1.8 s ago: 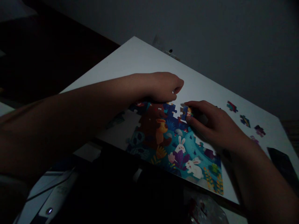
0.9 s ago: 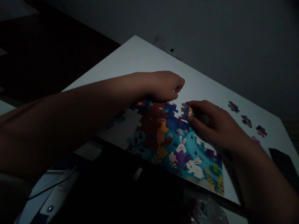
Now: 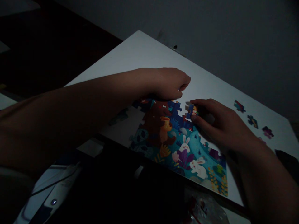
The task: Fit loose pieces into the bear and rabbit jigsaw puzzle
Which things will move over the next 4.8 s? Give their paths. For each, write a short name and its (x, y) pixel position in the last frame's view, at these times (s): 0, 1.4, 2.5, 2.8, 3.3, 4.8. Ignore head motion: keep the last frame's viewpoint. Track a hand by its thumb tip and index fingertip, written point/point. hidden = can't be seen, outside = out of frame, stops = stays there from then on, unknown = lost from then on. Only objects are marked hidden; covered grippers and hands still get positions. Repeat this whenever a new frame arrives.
left hand: (175, 97)/(183, 93) (176, 96)/(184, 94) (178, 97)/(183, 94) (180, 101)/(185, 96) (178, 95)/(183, 93) (180, 94)/(184, 94)
right hand: (193, 118)/(188, 104) (193, 117)/(188, 103) (193, 117)/(188, 104) (193, 118)/(188, 102) (192, 118)/(187, 102) (190, 111)/(189, 104)

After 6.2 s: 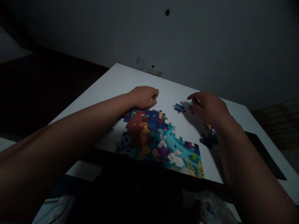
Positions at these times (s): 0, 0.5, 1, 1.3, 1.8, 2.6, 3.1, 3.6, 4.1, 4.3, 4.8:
pink puzzle piece: (192, 110) (192, 110) (192, 110) (192, 110) (192, 110) (192, 110) (192, 110) (192, 110) (193, 111) (192, 113) (183, 130)
left hand: (154, 102)/(155, 100) (146, 90)/(144, 89) (149, 91)/(145, 89) (149, 89)/(144, 88) (149, 89)/(145, 88) (148, 88)/(145, 87) (148, 87)/(144, 87) (145, 76)/(143, 79) (149, 85)/(146, 86) stops
right hand: (191, 101)/(186, 100) (180, 107)/(179, 102) (178, 110)/(177, 105) (178, 106)/(177, 103) (248, 126)/(244, 115) (255, 156)/(275, 151) (253, 151)/(253, 142) (201, 103)/(194, 101) (194, 115)/(192, 108) (193, 113)/(196, 108) (189, 129)/(181, 126)

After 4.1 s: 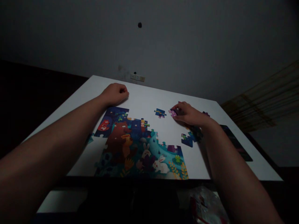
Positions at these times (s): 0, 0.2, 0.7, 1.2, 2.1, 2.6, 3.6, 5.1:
pink puzzle piece: (173, 114) (172, 117) (164, 135) (166, 138) (163, 139) (173, 117) (174, 119) (172, 123)
left hand: (128, 95)/(126, 96) (128, 96)/(127, 97) (128, 96)/(127, 97) (129, 96)/(127, 97) (128, 97)/(127, 97) (129, 97)/(127, 98) (129, 97)/(127, 98) (103, 75)/(105, 79)
right hand: (174, 117)/(172, 111) (172, 116)/(174, 111) (168, 134)/(161, 131) (166, 136)/(166, 135) (165, 136)/(164, 135) (173, 111)/(173, 112) (172, 117)/(171, 117) (172, 111)/(172, 110)

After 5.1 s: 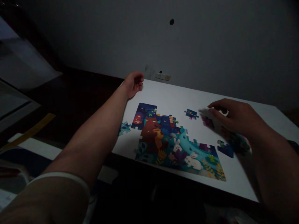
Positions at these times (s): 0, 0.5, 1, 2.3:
teal leaf-patterned puzzle piece: (124, 129) (124, 129) (128, 132) (142, 136)
left hand: (141, 74)/(143, 77) (140, 76)/(140, 78) (145, 80)/(143, 81) (145, 80)/(142, 81)
right hand: (209, 110)/(208, 110) (131, 127)/(126, 122) (126, 133)/(123, 130) (134, 134)/(129, 132)

